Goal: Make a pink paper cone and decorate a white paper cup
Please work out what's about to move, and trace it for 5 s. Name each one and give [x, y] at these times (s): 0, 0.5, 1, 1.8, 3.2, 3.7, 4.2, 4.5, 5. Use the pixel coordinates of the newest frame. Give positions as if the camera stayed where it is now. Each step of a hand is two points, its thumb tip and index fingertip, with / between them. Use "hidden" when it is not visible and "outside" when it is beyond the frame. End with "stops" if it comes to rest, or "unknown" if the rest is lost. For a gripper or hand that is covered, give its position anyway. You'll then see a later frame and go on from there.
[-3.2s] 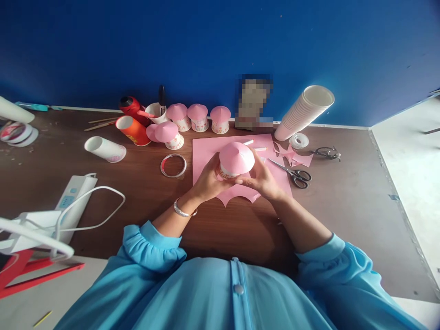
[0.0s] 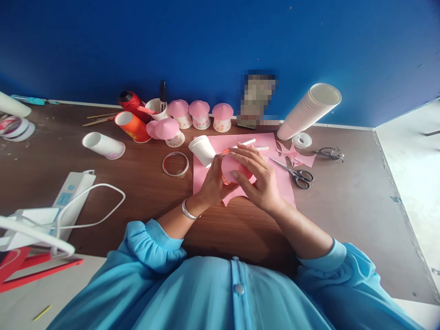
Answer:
paper cup with pink cone roof: [234, 168] [196, 171] [169, 169] [190, 161] [202, 132] [194, 133] [191, 128] stops
white paper cup: [202, 150] [202, 150] [207, 142] [332, 91] hidden hidden hidden hidden hidden
left hand: [244, 180]/[235, 156] [215, 179]/[197, 162] [193, 174]/[180, 165] [210, 172]/[197, 161] [205, 145]/[196, 137] [199, 145]/[194, 138] [191, 142]/[187, 137] [190, 143]/[185, 136] [199, 155]/[203, 144]
right hand: [234, 173]/[226, 155] [227, 144]/[230, 130] [210, 152]/[204, 127] [322, 96]/[338, 66] [237, 192]/[230, 184] [234, 197]/[227, 192] [232, 202]/[225, 198] stops

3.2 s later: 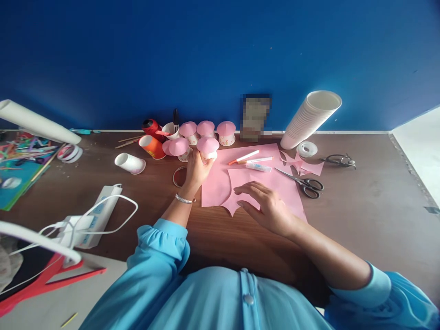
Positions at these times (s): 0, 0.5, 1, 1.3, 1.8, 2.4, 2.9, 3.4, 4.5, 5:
paper cup with pink cone roof: [208, 148] [201, 149] [199, 144] stops
pink paper sheet with scalloped cuts: [265, 182] [265, 182] [265, 182] [265, 182] [265, 182] [265, 182] [265, 182] [264, 185] [260, 193] [257, 197]
left hand: [213, 158]/[204, 152] [207, 158]/[202, 152] [200, 156]/[196, 152] [199, 157]/[195, 151] [207, 167]/[210, 157] [201, 164]/[204, 154] [211, 167]/[215, 163] [232, 166]/[237, 159] [225, 206]/[233, 196] [229, 210]/[235, 190]
right hand: [240, 201]/[232, 194] [238, 205]/[231, 201] [236, 211]/[230, 207] [236, 211]/[230, 208] [236, 210]/[230, 208] [237, 210]/[231, 207] [240, 202]/[234, 198] [274, 168]/[270, 163] [253, 220]/[250, 202] [231, 235]/[235, 198]

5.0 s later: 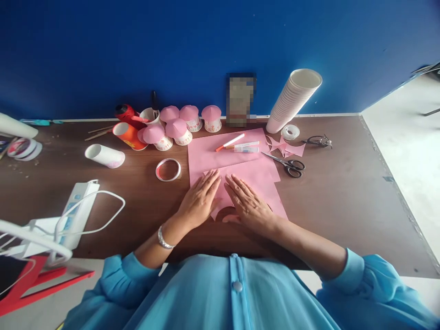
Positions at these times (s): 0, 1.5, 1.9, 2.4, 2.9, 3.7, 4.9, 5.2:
metal ring: [168, 170] [169, 169] [170, 167] [223, 185] stops
left hand: [218, 196]/[222, 176] [181, 183]/[181, 167] [173, 178]/[177, 172] [215, 197]/[228, 199] [217, 197]/[219, 165] [215, 200]/[220, 166] [225, 197]/[231, 169] [222, 196]/[228, 167]
right hand: [222, 220]/[223, 184] [230, 222]/[230, 194] [227, 218]/[223, 204] [248, 202]/[244, 199] [238, 195]/[233, 173] [230, 194]/[225, 170] [256, 171]/[251, 161] [253, 173]/[248, 165]

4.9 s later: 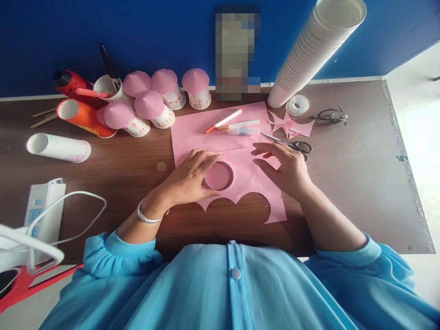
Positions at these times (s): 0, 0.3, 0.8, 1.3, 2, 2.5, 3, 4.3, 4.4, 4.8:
white marker with tan tip: [239, 125] [239, 125] [239, 125] [239, 125] [239, 124] [252, 126] [252, 162] [253, 164] [242, 175] [238, 203]
tan marker cap: [223, 127] [223, 127] [223, 127] [223, 127] [224, 128] [227, 123] [230, 169] [226, 172] [217, 186] [212, 213]
left hand: [220, 190]/[225, 158] [216, 190]/[222, 156] [215, 193]/[220, 162] [216, 190]/[221, 165] [214, 192]/[220, 165] [214, 192]/[220, 165] [216, 196]/[222, 165] [208, 173]/[208, 156] [223, 196]/[218, 174] [226, 220]/[209, 215]
right hand: [256, 160]/[251, 148] [252, 162]/[247, 152] [248, 162]/[244, 156] [248, 159]/[243, 154] [247, 124]/[245, 124] [263, 131]/[262, 129] [268, 154]/[270, 158] [264, 160]/[262, 159] [258, 170]/[256, 169] [241, 203]/[236, 200]

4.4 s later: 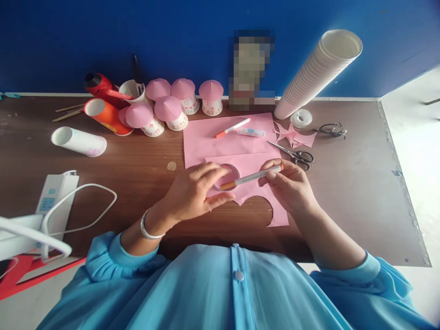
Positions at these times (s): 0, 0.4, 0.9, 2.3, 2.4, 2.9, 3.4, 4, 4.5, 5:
white marker with tan tip: [253, 176] [246, 202] [281, 189] [307, 176] [302, 173] [275, 147] [241, 145] [222, 149] [212, 155] [210, 156]
tan marker cap: [228, 185] [220, 211] [253, 189] [207, 141] stops
left hand: [234, 194]/[229, 174] [235, 218]/[218, 213] [220, 205]/[207, 214] [211, 153]/[208, 136] [221, 174]/[214, 146] [227, 192]/[222, 166] [246, 218]/[250, 181] [245, 224]/[248, 179] stops
right hand: [268, 172]/[265, 171] [249, 203]/[243, 200] [294, 190]/[284, 188] [322, 171]/[313, 174] [316, 167]/[309, 168] [278, 143]/[280, 145] [238, 141]/[243, 144] [218, 147]/[224, 150] [207, 153]/[216, 154] [204, 155]/[211, 153]

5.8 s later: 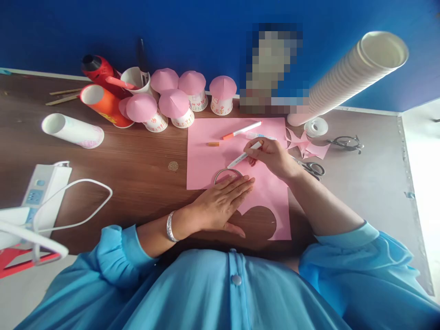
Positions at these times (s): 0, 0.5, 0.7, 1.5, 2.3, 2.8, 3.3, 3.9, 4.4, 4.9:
metal ring: [228, 181] [228, 181] [228, 181] [232, 181] [235, 184] [237, 188] stops
white marker with tan tip: [245, 155] [263, 166] [266, 166] [268, 188] [250, 219] [235, 220] [233, 220] [224, 211] [229, 218] [234, 229]
left hand: [246, 241]/[255, 188] [245, 241]/[255, 188] [243, 240]/[258, 192] [245, 243]/[255, 180] [246, 238]/[253, 176] [242, 234]/[252, 175] [232, 221]/[250, 173] [227, 215]/[251, 174] [234, 216]/[252, 173] [227, 211]/[252, 174]
right hand: [241, 149]/[248, 154] [264, 160]/[264, 163] [267, 162]/[267, 166] [268, 190]/[266, 188] [252, 227]/[246, 224] [237, 233]/[236, 237] [235, 231]/[228, 228] [226, 224]/[223, 221] [221, 218]/[219, 219] [244, 263]/[236, 251]

